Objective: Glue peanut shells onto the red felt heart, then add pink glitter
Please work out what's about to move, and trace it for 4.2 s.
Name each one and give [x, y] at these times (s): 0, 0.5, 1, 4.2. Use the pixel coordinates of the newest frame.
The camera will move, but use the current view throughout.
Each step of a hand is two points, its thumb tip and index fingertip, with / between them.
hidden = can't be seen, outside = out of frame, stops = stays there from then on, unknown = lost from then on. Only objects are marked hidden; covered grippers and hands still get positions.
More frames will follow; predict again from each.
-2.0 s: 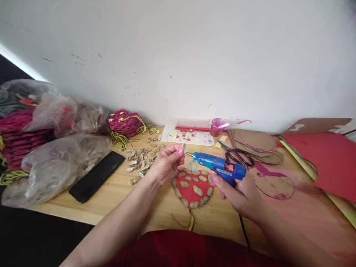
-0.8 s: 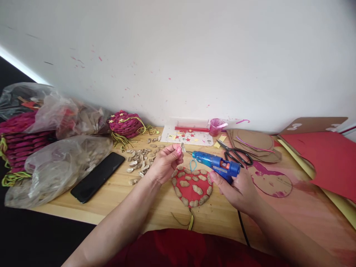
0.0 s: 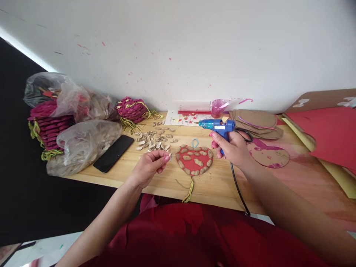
left hand: [172, 159]/[169, 158] [190, 159]/[194, 163] [201, 155]/[202, 161] [225, 153]/[222, 146]

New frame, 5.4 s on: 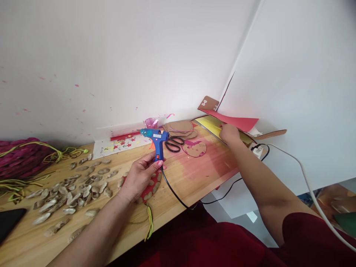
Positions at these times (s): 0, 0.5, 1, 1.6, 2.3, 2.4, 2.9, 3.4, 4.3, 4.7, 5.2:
blue hot glue gun: [156, 138] [157, 138] [157, 138] [156, 137] [156, 138] [156, 137] [156, 137] [156, 137] [149, 136] [147, 139] [152, 148]
long translucent glue stick: hidden hidden hidden hidden hidden hidden hidden hidden [189, 99] [184, 95] [143, 134]
white card with orange stripe: hidden hidden hidden hidden hidden hidden hidden hidden [132, 137] [128, 147] [128, 147]
left hand: [166, 161]/[164, 156] [166, 162]/[164, 157] [166, 161]/[165, 155] [166, 162]/[165, 154] [166, 161]/[165, 157] [166, 161]/[165, 157] [166, 162]/[165, 155] [166, 161]/[166, 158] [163, 158]/[162, 148] [161, 157]/[159, 149] [163, 165]/[161, 161]
right hand: [223, 131]/[220, 127] [215, 132]/[221, 127] [213, 133]/[213, 134] [214, 134]/[216, 133] [217, 131]/[212, 131] [216, 132]/[213, 132] [213, 135]/[214, 135] [214, 134]/[215, 134] [175, 111]/[178, 116] [167, 113]/[170, 119] [147, 145]/[154, 140]

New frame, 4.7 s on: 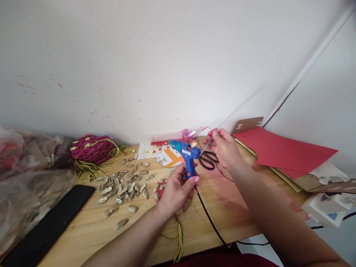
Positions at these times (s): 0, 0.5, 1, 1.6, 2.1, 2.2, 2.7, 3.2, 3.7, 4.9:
blue hot glue gun: [187, 154] [190, 162] [195, 164] [193, 163] [187, 154] [184, 152] [177, 150] stops
long translucent glue stick: [234, 113] [178, 144] [181, 134] [252, 129] [261, 130] [236, 131] [254, 145] [253, 149] [247, 152] [243, 154]
white card with orange stripe: [170, 156] [170, 156] [167, 152] [221, 140] [214, 141] stops
left hand: [201, 176]/[197, 166] [200, 184]/[198, 179] [202, 186]/[198, 182] [201, 184]/[198, 179] [198, 175]/[195, 167] [196, 173]/[193, 165] [190, 167]/[186, 158] stops
right hand: [211, 130]/[211, 136] [181, 155]/[187, 152] [181, 147]/[185, 145] [233, 137]/[244, 138] [244, 117]/[233, 130] [245, 115]/[231, 129] [231, 139]/[217, 144] [226, 142]/[213, 146] [221, 145]/[211, 148] [212, 149]/[210, 149]

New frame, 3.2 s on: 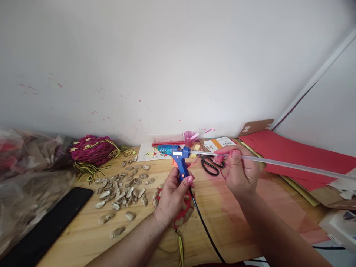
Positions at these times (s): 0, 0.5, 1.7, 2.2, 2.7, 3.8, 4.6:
blue hot glue gun: [177, 155] [177, 156] [178, 156] [180, 156] [180, 156] [181, 156] [193, 149]
long translucent glue stick: [267, 161] [260, 164] [254, 166] [257, 157] [246, 171] [240, 173] [228, 164]
left hand: [192, 175]/[189, 164] [193, 174]/[189, 164] [192, 176]/[191, 165] [194, 177]/[193, 165] [194, 177]/[192, 166] [197, 179]/[194, 172] [202, 188]/[189, 159]
right hand: [234, 150]/[218, 153] [228, 154]/[216, 156] [217, 157]/[214, 157] [219, 153]/[216, 154] [207, 158]/[206, 157] [200, 158]/[199, 157] [189, 164]/[187, 166]

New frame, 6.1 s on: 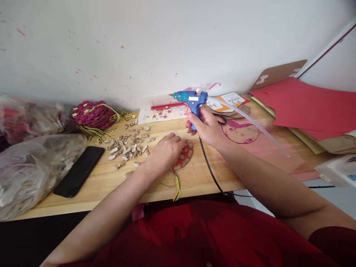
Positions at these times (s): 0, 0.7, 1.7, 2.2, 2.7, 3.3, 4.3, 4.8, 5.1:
blue hot glue gun: [192, 100] [183, 114] [182, 115] [182, 114] [182, 114] stops
long translucent glue stick: [253, 122] [238, 122] [241, 124] stops
left hand: [183, 149]/[182, 150] [178, 146]/[180, 147] [176, 146]/[184, 147] [182, 157]/[187, 148] [183, 156]/[188, 150] [178, 146]/[180, 146] [177, 146]/[180, 147] [179, 147]/[179, 147] [179, 148]/[179, 150]
right hand: [186, 112]/[190, 116] [180, 125]/[183, 128] [180, 126]/[183, 129] [181, 126]/[183, 129] [181, 126]/[183, 128] [181, 126]/[183, 128] [181, 126]/[184, 128] [181, 127]/[184, 129] [180, 127]/[184, 131]

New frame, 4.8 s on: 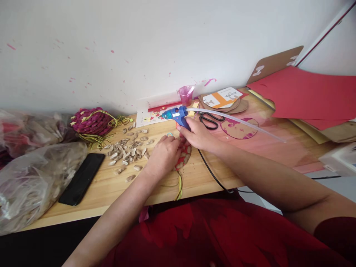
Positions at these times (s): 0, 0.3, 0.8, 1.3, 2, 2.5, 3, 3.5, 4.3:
blue hot glue gun: [176, 114] [176, 116] [175, 117] [176, 115] [184, 108] [186, 110] [184, 115] [191, 108] [195, 104]
peanut shell: hidden hidden hidden [177, 143] [162, 127] [170, 129] [175, 135] [171, 134] [156, 128]
long translucent glue stick: [236, 119] [238, 120] [240, 122] [238, 120] [241, 108] [229, 113] [224, 110] [251, 113] [268, 106]
left hand: [178, 147]/[179, 148] [179, 149]/[178, 150] [178, 150]/[178, 152] [174, 145]/[175, 144] [161, 128]/[162, 133] [169, 131]/[168, 133] [174, 136]/[173, 137] [172, 135]/[171, 138] [153, 127]/[156, 136]
right hand: [178, 127]/[181, 129] [178, 128]/[182, 131] [178, 129]/[182, 131] [177, 127]/[180, 130] [179, 116]/[185, 124] [171, 128]/[180, 125] [177, 130]/[181, 126] [185, 121]/[186, 116] [190, 117]/[193, 111]

